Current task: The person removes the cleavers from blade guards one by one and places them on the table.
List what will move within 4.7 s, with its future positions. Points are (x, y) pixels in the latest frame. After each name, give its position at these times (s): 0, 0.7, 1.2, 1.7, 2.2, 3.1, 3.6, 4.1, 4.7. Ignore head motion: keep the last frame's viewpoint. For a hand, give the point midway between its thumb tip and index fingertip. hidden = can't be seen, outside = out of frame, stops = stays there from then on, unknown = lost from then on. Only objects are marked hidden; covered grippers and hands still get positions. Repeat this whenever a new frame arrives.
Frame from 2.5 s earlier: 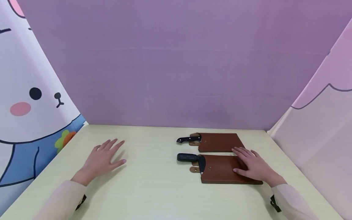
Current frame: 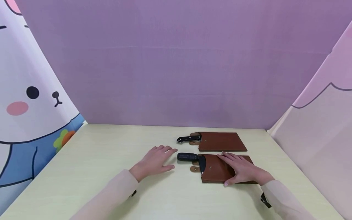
left hand: (175, 158) (186, 155) (192, 157) (193, 159) (193, 161) (194, 162) (194, 161) (192, 159) (190, 159)

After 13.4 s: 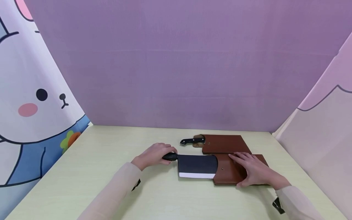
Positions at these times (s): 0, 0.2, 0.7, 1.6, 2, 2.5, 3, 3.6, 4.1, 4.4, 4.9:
black-bladed cleaver with ribbed handle: (185, 163) (184, 163) (182, 161) (178, 160) (174, 159) (168, 159) (162, 159) (154, 160) (152, 162) stops
left hand: (173, 158) (172, 159) (170, 159) (166, 158) (162, 158) (156, 157) (150, 157) (143, 160) (140, 161) stops

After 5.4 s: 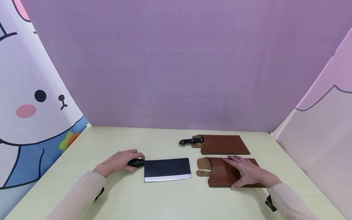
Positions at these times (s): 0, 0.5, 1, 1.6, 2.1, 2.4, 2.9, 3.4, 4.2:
left hand: (140, 165) (139, 164) (148, 159) (164, 154) (173, 148) (177, 144) (180, 141) (183, 141) (186, 143)
right hand: (226, 173) (227, 172) (224, 163) (223, 154) (221, 147) (220, 145) (218, 144) stops

